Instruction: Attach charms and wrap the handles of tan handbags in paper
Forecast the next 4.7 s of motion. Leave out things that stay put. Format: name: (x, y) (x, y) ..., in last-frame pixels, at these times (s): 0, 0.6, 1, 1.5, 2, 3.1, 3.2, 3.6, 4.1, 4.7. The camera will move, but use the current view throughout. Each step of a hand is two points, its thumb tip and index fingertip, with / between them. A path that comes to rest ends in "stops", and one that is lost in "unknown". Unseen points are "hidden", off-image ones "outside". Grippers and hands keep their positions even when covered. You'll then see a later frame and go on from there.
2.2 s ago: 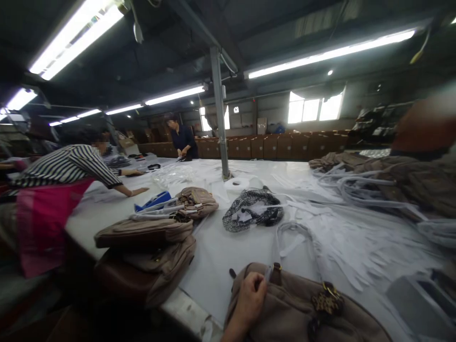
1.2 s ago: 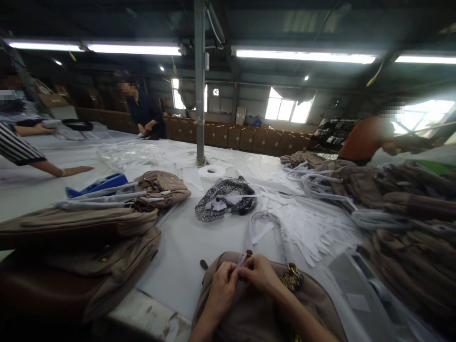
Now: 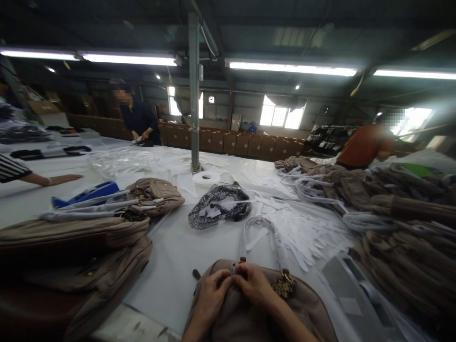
tan handbag with gold charm: (258, 308) (258, 306) (259, 307) (260, 305) (259, 307) (260, 295) (259, 295) (261, 297) (264, 300) (260, 293)
small white paper strip: hidden hidden hidden hidden hidden hidden hidden hidden (310, 270) (226, 245)
left hand: (232, 275)/(236, 277) (230, 275)/(232, 279) (230, 277)/(234, 282) (232, 277)/(236, 272) (230, 295)/(240, 280) unknown
right hand: (236, 277)/(236, 284) (247, 271)/(241, 260) (235, 275)/(231, 274) (238, 272)/(235, 276) (240, 270)/(241, 279) (256, 285)/(256, 264) (300, 281)/(291, 272) (338, 299)/(330, 298) (320, 284)/(309, 283) (221, 241)/(225, 239)

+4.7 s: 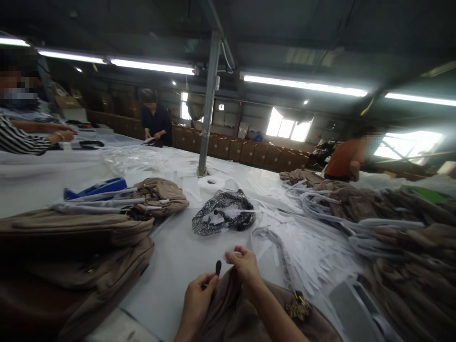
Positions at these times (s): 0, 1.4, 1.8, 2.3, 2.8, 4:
small white paper strip: (229, 256) (212, 270) (212, 270) (213, 266) (214, 270) (219, 271)
left hand: (219, 276)/(219, 276) (216, 276)/(215, 280) (216, 275)/(217, 274) (216, 275)/(215, 279) (216, 278)/(217, 279) (218, 286)/(220, 283)
right hand: (226, 251)/(229, 249) (215, 271)/(214, 274) (215, 272)/(213, 276) (215, 273)/(211, 270) (219, 275)/(217, 278) (223, 277)/(218, 282)

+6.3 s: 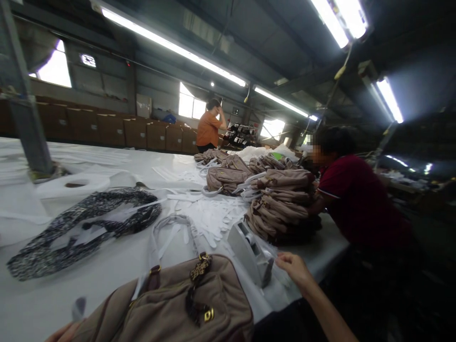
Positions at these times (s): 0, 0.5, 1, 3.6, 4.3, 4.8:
tan handbag with gold charm: hidden hidden (168, 307) (156, 307) (161, 296) (162, 297)
small white paper strip: hidden hidden (70, 313) (75, 313) (62, 320) (73, 317)
piece of clear tape: (274, 255) (273, 265) (255, 266) hidden hidden hidden
right hand: (275, 260)/(276, 266) (272, 266)/(273, 276) (255, 274)/(254, 280) (85, 317)/(76, 322) (86, 320)/(69, 330) unknown

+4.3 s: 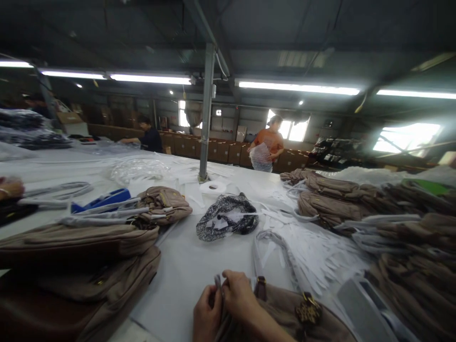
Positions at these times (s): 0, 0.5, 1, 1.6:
tan handbag with gold charm: (274, 315) (274, 316) (273, 317) (278, 326)

